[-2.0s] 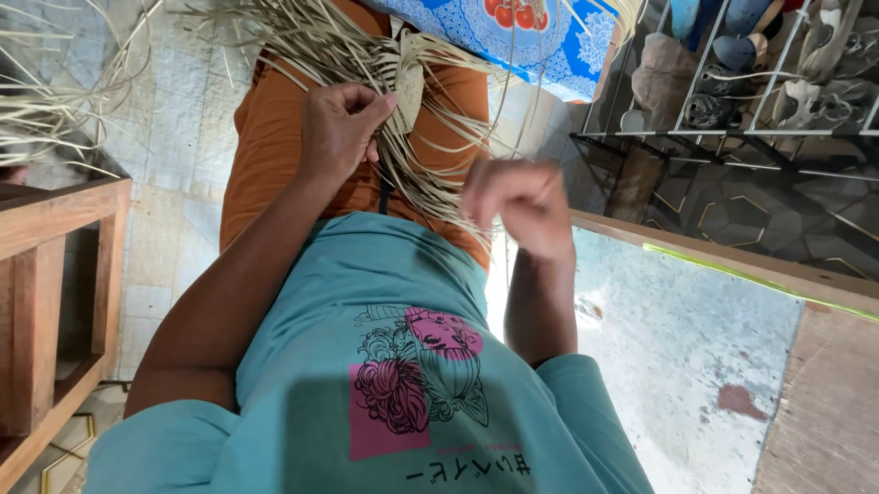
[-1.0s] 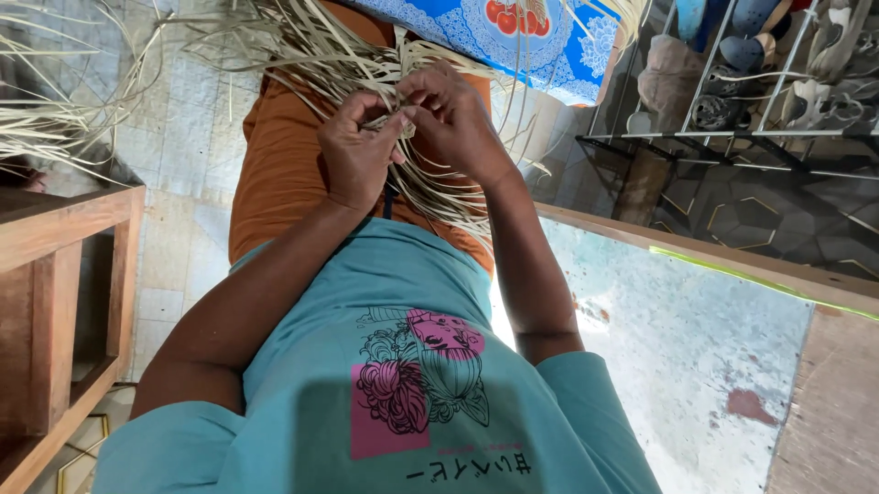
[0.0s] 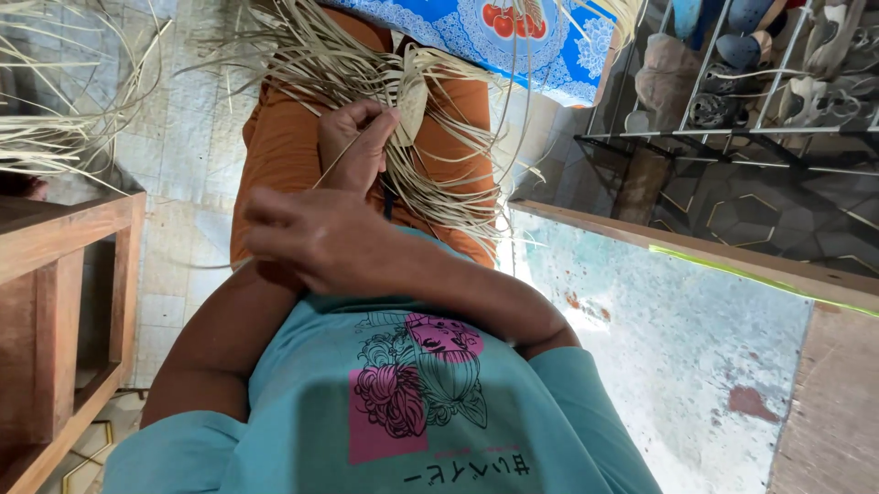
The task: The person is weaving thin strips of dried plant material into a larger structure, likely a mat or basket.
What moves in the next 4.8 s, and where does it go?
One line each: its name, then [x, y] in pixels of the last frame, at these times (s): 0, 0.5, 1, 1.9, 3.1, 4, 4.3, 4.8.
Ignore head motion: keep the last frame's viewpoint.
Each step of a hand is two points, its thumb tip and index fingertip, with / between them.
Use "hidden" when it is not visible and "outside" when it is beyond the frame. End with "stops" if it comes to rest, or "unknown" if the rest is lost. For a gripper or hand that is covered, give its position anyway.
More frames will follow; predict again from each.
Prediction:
partly woven piece of dried plant strips: [407, 100] [397, 84] [404, 91] [386, 93] [401, 105] [395, 107] [396, 104] [406, 106]
left hand: [393, 113]/[396, 121] [367, 143]/[359, 160] [383, 117]/[380, 116] [368, 124]/[368, 120] [380, 131]/[382, 134] [394, 139]/[392, 130] [389, 130]/[392, 131] [389, 129]/[391, 131]
right hand: [263, 238]/[252, 234] [393, 123]/[418, 163] [394, 123]/[398, 151] [362, 116]/[368, 118] [408, 157]/[426, 174] [391, 106]/[391, 105] [390, 118]/[401, 125] [422, 133]/[439, 141]

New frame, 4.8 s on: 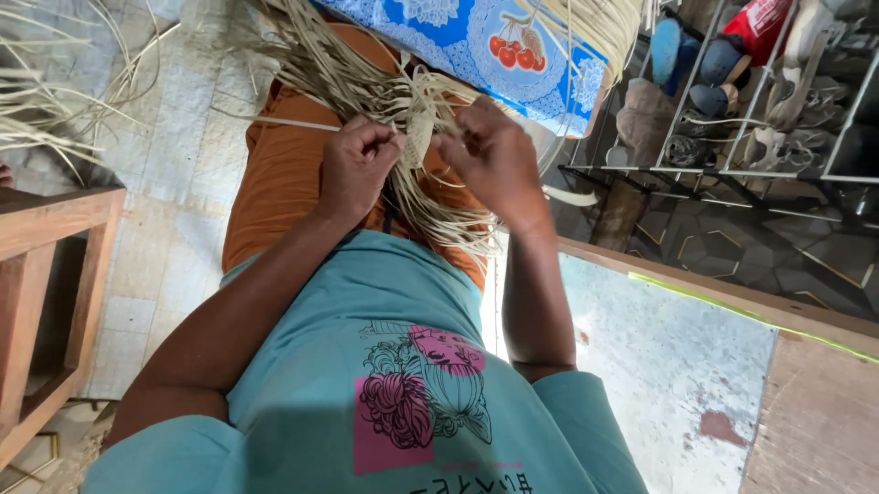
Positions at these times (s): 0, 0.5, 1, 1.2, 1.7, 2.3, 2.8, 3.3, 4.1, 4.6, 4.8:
partly woven piece of dried plant strips: [418, 121] [415, 121] [416, 121] [414, 121] [412, 118] [418, 113] [417, 116] [414, 114] [420, 101] stops
left hand: [399, 141]/[400, 143] [401, 143]/[405, 147] [402, 143]/[400, 140] [401, 141]/[400, 137] [402, 135]/[402, 141] [410, 130]/[388, 135] [394, 61]/[393, 50] [378, 102]/[372, 117] [410, 112]/[403, 116] [420, 116]/[411, 125] [426, 115]/[418, 122]
right hand: [433, 148]/[448, 156] [413, 145]/[422, 151] [420, 123]/[421, 118] [412, 125]/[408, 112] [403, 116]/[403, 117] [461, 142]/[526, 98] [422, 197]/[433, 204] [410, 190]/[424, 199] [464, 216]/[472, 218] [425, 123]/[423, 107] [427, 125]/[423, 101]

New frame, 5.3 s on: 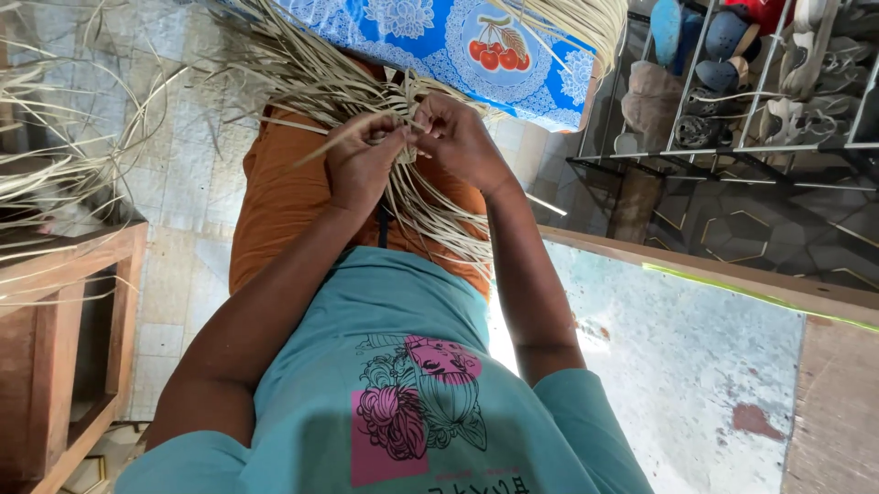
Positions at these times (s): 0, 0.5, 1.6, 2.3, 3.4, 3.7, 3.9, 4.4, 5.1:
partly woven piece of dried plant strips: [405, 119] [418, 121] [406, 125] [401, 130] [397, 134] [402, 137] [405, 131] [393, 132] [399, 136]
left hand: [403, 124]/[400, 127] [416, 136]/[409, 128] [376, 129]/[368, 133] [378, 156]/[374, 157] [380, 156]/[387, 160] [387, 162]/[389, 164] [390, 162]/[392, 162] [391, 160]/[389, 159] [384, 153]/[388, 162]
right hand: [412, 138]/[413, 129] [282, 189]/[293, 190] [407, 157]/[423, 187] [394, 157]/[394, 170] [397, 173]/[407, 197] [408, 186]/[414, 192] [404, 186]/[414, 187] [384, 135]/[386, 141] [399, 179]/[413, 187]

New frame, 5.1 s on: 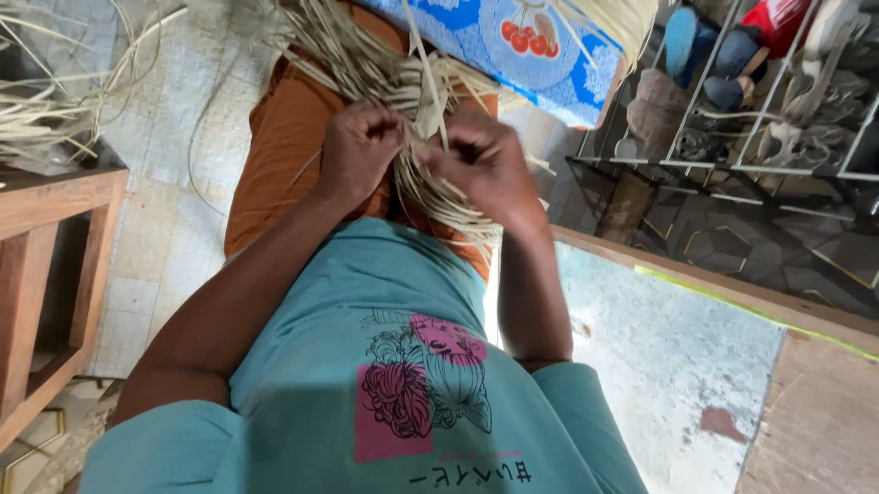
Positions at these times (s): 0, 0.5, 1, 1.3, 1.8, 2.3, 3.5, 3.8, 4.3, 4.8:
right hand: [419, 151]/[432, 160] [423, 152]/[427, 150] [425, 96]/[436, 87] [420, 113]/[419, 98] [424, 92]/[427, 105] [429, 142]/[444, 148] [417, 180]/[433, 188] [409, 177]/[429, 184] [420, 162]/[437, 175] [430, 114]/[421, 94]

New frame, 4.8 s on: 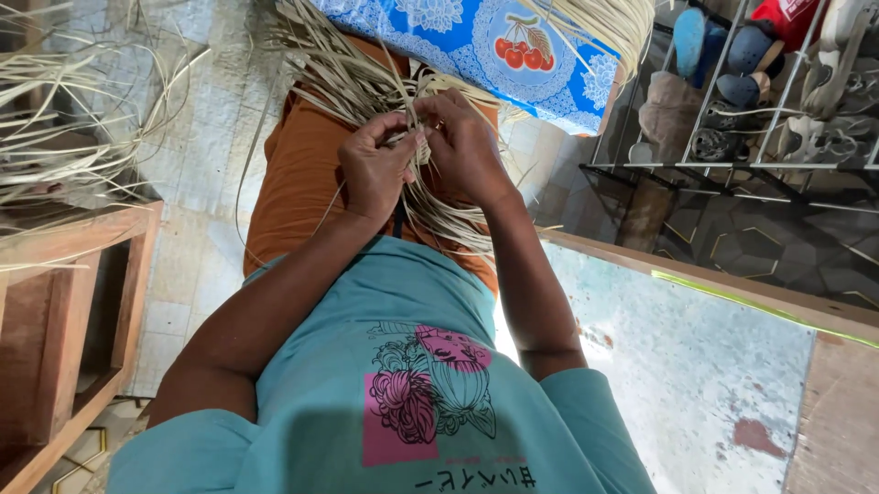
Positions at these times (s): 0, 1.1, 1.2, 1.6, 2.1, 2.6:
left hand: [421, 133]/[413, 123] [384, 123]/[389, 109] [409, 117]/[415, 133] [407, 122]/[415, 119] [396, 151]/[383, 179] [407, 124]/[405, 122]
right hand: [429, 131]/[419, 113] [270, 199]/[278, 196] [245, 245]/[258, 243] [348, 189]/[358, 173] [422, 144]/[441, 184] [416, 163]/[424, 188]

